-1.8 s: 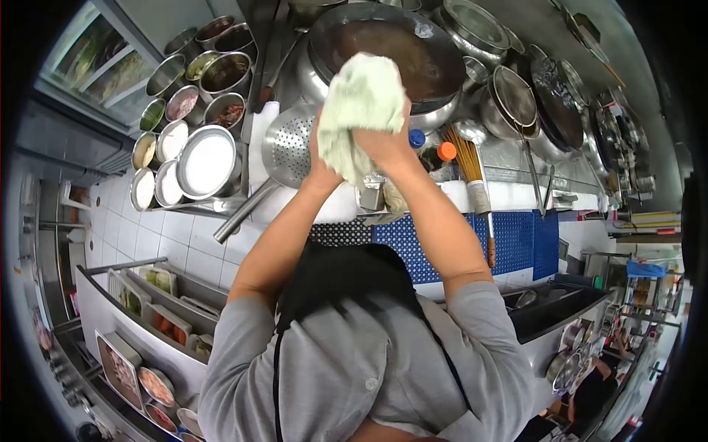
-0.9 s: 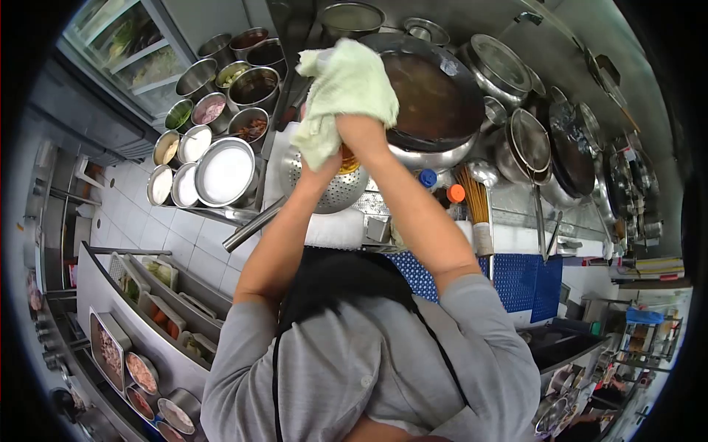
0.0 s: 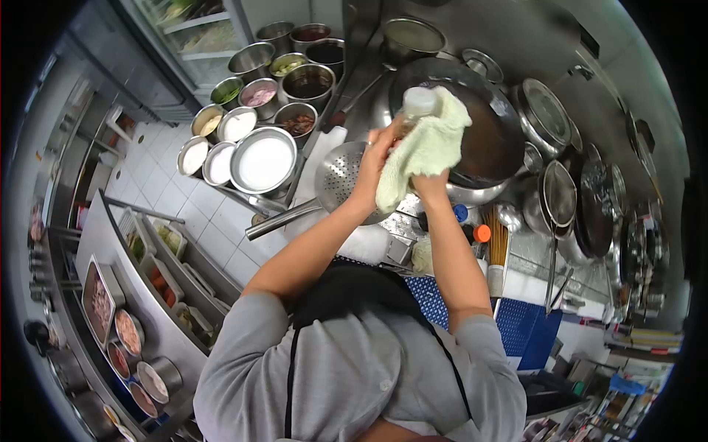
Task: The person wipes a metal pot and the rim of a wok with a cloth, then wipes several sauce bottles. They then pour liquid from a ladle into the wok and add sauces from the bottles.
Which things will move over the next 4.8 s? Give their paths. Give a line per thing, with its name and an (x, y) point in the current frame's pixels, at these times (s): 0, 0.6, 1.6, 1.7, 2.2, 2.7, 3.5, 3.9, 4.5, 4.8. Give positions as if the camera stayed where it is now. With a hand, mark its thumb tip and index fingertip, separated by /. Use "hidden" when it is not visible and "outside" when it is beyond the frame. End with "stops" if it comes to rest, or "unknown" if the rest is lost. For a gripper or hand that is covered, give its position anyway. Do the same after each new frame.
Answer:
pale green cloth: (426, 144) (404, 146) (417, 174) (416, 172) (391, 190) (373, 218) (395, 188) (406, 165) (388, 135) (418, 125)
white-capped bottle of amber sauce: (412, 122) (376, 147) (394, 167) (395, 166) (380, 158) (393, 186) (395, 164) (393, 175) (377, 168) (380, 140)
left hand: (408, 142)/(399, 124) (384, 147)/(383, 135) (415, 165)/(401, 152) (415, 161)/(402, 152) (383, 119)/(382, 115) (413, 176)/(413, 170) (405, 119)/(399, 122) (374, 126)/(392, 125) (399, 175)/(376, 138) (399, 171)/(360, 115)
right hand: (401, 148)/(401, 136) (374, 155)/(381, 143) (403, 161)/(401, 155) (405, 159)/(402, 152) (384, 170)/(385, 168) (378, 168)/(358, 172) (394, 167)/(382, 164) (395, 162)/(394, 147) (381, 138)/(398, 115) (408, 127)/(403, 116)

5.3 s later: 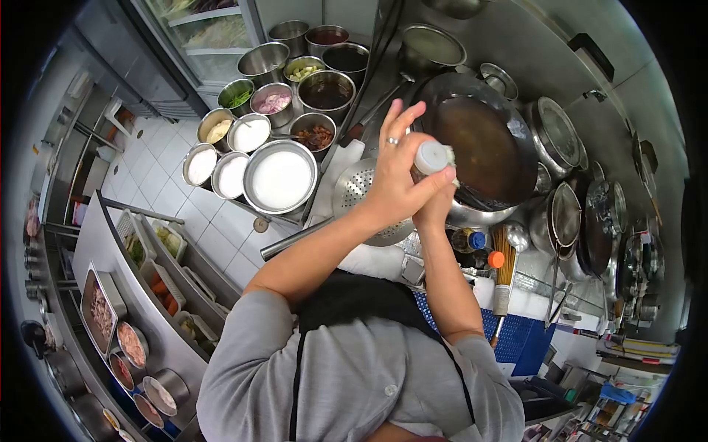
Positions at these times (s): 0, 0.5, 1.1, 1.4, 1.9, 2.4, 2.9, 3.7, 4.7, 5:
pale green cloth: (451, 166) (380, 208) (396, 190) (391, 213) (399, 247) (495, 296) (430, 170) (429, 188) (430, 139) (417, 192)
white-capped bottle of amber sauce: (427, 166) (314, 57) (252, 45) (255, 54) stops
blue-capped bottle of dark sauce: (467, 240) (467, 240) (467, 240) (467, 240) (467, 240) (469, 237) (415, 190) (380, 169) (406, 162) (410, 161)
left hand: (448, 173)/(434, 145) (340, 53)/(315, 43) (262, 32)/(249, 28) (265, 43)/(243, 38) (432, 155)/(440, 151) (462, 253)/(471, 226) (439, 200)/(428, 167) (394, 183)/(377, 145) (418, 162)/(405, 144) (427, 172)/(416, 158)
right hand: (432, 164)/(418, 156) (400, 182)/(383, 177) (444, 178)/(400, 167) (439, 193)/(396, 185) (441, 239)/(406, 224) (529, 312)/(517, 278) (430, 183)/(432, 163) (437, 197)/(431, 164) (439, 149)/(415, 138) (424, 164)/(407, 157)

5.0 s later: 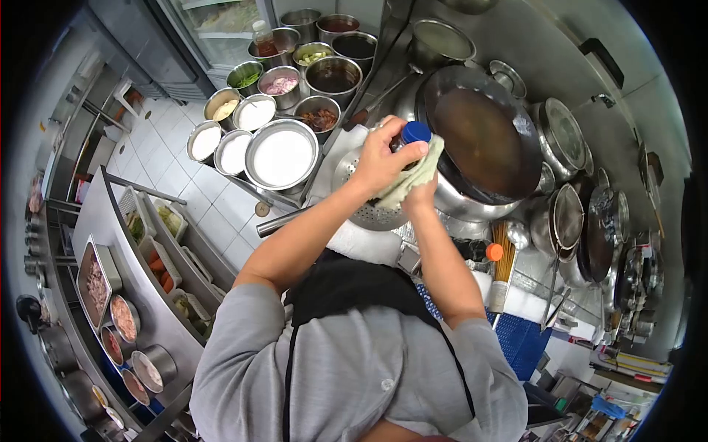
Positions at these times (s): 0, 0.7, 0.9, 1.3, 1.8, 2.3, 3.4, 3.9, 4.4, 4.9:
pale green cloth: (416, 175) (401, 193) (394, 202) (394, 194) (389, 212) (383, 200) (381, 198) (383, 194) (391, 204) (479, 249)
white-capped bottle of amber sauce: (263, 41) (263, 41) (263, 41) (263, 41) hidden hidden (285, 40) (284, 39) stops
blue-capped bottle of dark sauce: (409, 141) (395, 144) (410, 157) (388, 157) (256, 22) (264, 33) (265, 41) stops
left hand: (426, 151)/(415, 138) (384, 92)/(403, 91) (423, 158)/(427, 128) (400, 144)/(400, 130) outside (272, 21)/(260, 14) (283, 24)/(280, 16) (287, 32)/(283, 16) (284, 30)/(283, 11) (452, 170)/(466, 163)
right hand: (424, 147)/(408, 140) (413, 163)/(391, 156) (401, 148)/(379, 152) (405, 156)/(392, 171) (390, 186)/(380, 199) (388, 185)/(379, 193) (385, 188)/(378, 194) (387, 187)/(379, 191) (417, 195)/(399, 187) (513, 254)/(493, 221)

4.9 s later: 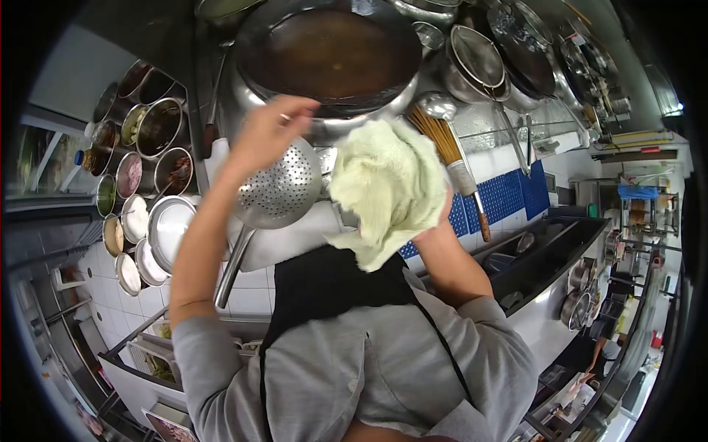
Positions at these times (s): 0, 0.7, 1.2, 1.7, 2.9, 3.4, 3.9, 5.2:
pale green cloth: (387, 188) (408, 144) (281, 134) (253, 148) (272, 178) (285, 190) (310, 182) (310, 192)
orange-capped bottle of dark sauce: hidden hidden (261, 165) (236, 123) (233, 145) (231, 186) (273, 184) (67, 167)
left hand: (304, 123)/(313, 103) (403, 156)/(384, 124) (285, 172)/(238, 155) (278, 174)/(212, 160) (232, 203)/(203, 147) (223, 158)/(196, 151) (282, 167)/(254, 158) (51, 159)/(45, 165)
right hand: (431, 162)/(380, 147) (404, 139)/(402, 120) (265, 130)/(256, 124) (230, 150)/(219, 136) (248, 187)/(242, 141) (269, 201)/(263, 158) (286, 153)/(275, 164) (303, 172)/(281, 184)

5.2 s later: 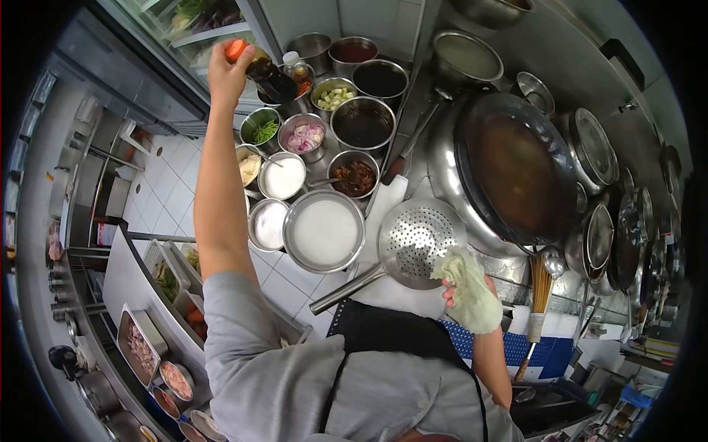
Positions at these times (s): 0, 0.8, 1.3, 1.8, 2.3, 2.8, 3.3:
pale green cloth: (469, 290) (459, 290) (468, 236) (456, 288) (441, 288) (497, 267) (572, 212)
orange-capped bottle of dark sauce: (263, 73) (282, 81) stops
steel ladle with wooden handle: (543, 309) (543, 309) (543, 309) (543, 309) (554, 306) (616, 248) (608, 185)
left hand: (253, 47)/(237, 44) (286, 73)/(274, 64) (440, 225)/(436, 220) (448, 269)/(457, 251) (447, 288)/(438, 267) (510, 260)/(506, 248) (583, 203)/(574, 195)
right hand: (475, 272)/(451, 267) (476, 274)/(447, 261) (448, 250)/(461, 227) (496, 322)/(497, 313) (539, 344)/(547, 336) (606, 271)/(607, 266) (612, 191)/(611, 196)

